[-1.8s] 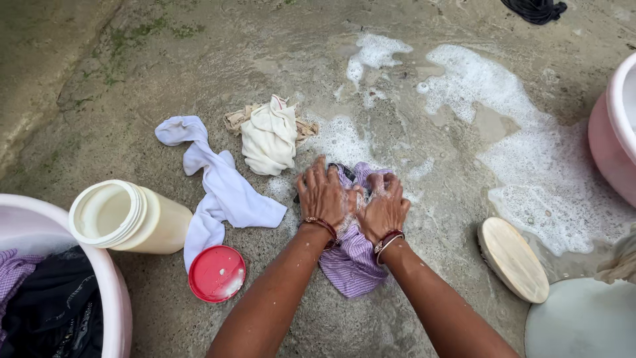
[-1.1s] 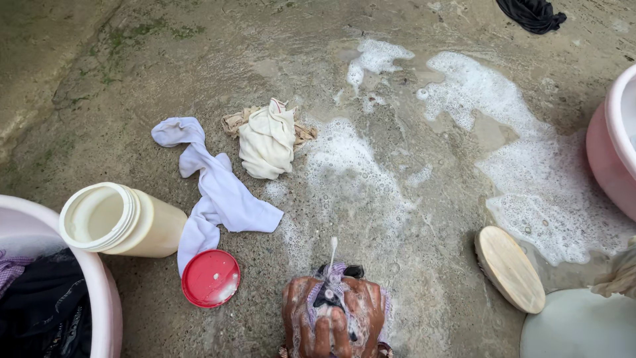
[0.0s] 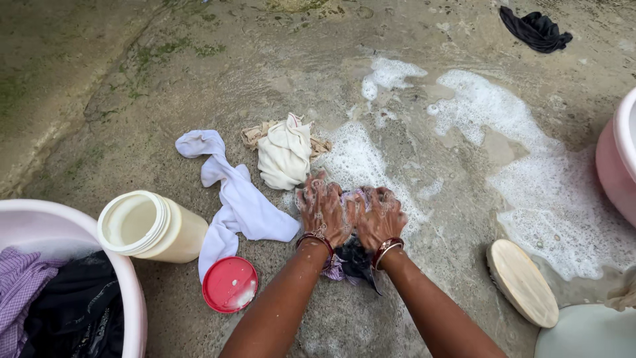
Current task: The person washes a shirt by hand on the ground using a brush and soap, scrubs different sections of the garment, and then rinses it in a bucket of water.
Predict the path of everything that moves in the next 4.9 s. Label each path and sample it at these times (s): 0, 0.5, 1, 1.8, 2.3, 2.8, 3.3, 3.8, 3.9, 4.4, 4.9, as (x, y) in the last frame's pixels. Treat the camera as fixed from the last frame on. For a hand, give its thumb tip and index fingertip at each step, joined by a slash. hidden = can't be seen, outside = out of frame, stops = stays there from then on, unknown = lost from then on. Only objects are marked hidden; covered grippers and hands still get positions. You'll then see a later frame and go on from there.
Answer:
purple striped shirt: (352, 239) (354, 229) (354, 267) (355, 251) (352, 258) (361, 231) (352, 260) (353, 259) (362, 238) (366, 263) (356, 242)
left hand: (356, 201)/(338, 184) (358, 191)/(350, 179) (353, 251)/(350, 237) (363, 214)/(345, 205) (347, 236)/(346, 221) (358, 227)/(343, 233) (360, 215)/(349, 213) (353, 222)/(349, 216) (357, 205)/(349, 192) (364, 295)/(356, 253) (359, 255)/(352, 214)
right hand: (365, 202)/(371, 197) (357, 192)/(372, 181) (366, 244)/(366, 233) (349, 209)/(369, 196) (358, 228)/(357, 222) (358, 228)/(363, 221) (366, 232)/(370, 215) (368, 227)/(366, 217) (365, 208)/(372, 196) (348, 266)/(358, 245) (350, 229)/(352, 220)

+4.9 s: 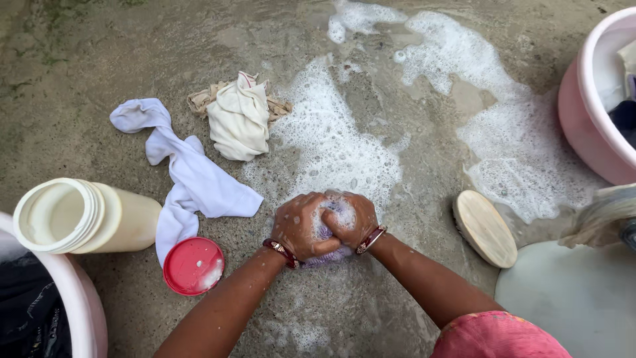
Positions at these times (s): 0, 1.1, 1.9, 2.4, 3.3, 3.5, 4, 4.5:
purple striped shirt: (330, 227) hidden hidden outside outside outside outside outside

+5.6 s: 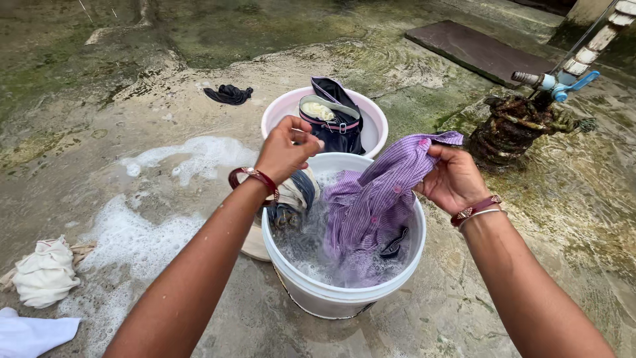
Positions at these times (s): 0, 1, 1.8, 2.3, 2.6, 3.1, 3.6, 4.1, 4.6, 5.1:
purple striped shirt: (373, 204) (346, 242) (350, 231) (339, 219) (353, 204) (372, 187) (348, 235) (345, 239) (334, 195) (340, 220)
left hand: (319, 145)/(308, 133) (345, 257)/(343, 239) (346, 227)/(321, 183) (336, 256)/(325, 241) (360, 194)/(344, 163) (365, 231)/(358, 223) (335, 259)/(327, 242) (337, 215)/(319, 187) (348, 166)/(312, 135) (335, 219)/(320, 196)
right hand: (431, 144)/(416, 144) (356, 246)/(359, 239) (373, 240)/(360, 177) (354, 259)/(347, 234) (345, 195)/(337, 180) (410, 96)/(398, 96) (352, 247)/(340, 221) (349, 202)/(344, 183) (346, 242)/(354, 198) (357, 262)/(359, 192)

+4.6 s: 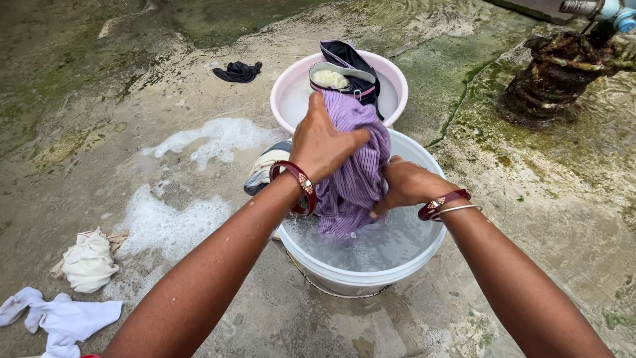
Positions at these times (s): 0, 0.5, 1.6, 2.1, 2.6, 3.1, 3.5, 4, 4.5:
purple striped shirt: (350, 167) (361, 193) (339, 155) (319, 104) (304, 80) stops
cream and blue-grey striped cloth: (268, 169) (268, 169) (268, 169) (268, 169) (300, 163) (327, 127) (363, 122) (309, 71) (308, 94)
left hand: (365, 134)/(323, 103) (358, 191)/(340, 168) (353, 200)/(340, 186) (316, 128)/(316, 111) (298, 187)/(287, 139) (334, 148)/(312, 104) (374, 139)/(350, 107) (326, 78)/(282, 58) (264, 93)/(237, 65)
right hand: (369, 216)/(377, 167) (383, 235)/(382, 161) (366, 114)/(333, 111) (364, 121)/(354, 124) (338, 197)/(346, 154) (351, 122)/(306, 135) (374, 122)/(352, 121) (359, 74)/(322, 104) (330, 76)/(335, 86)

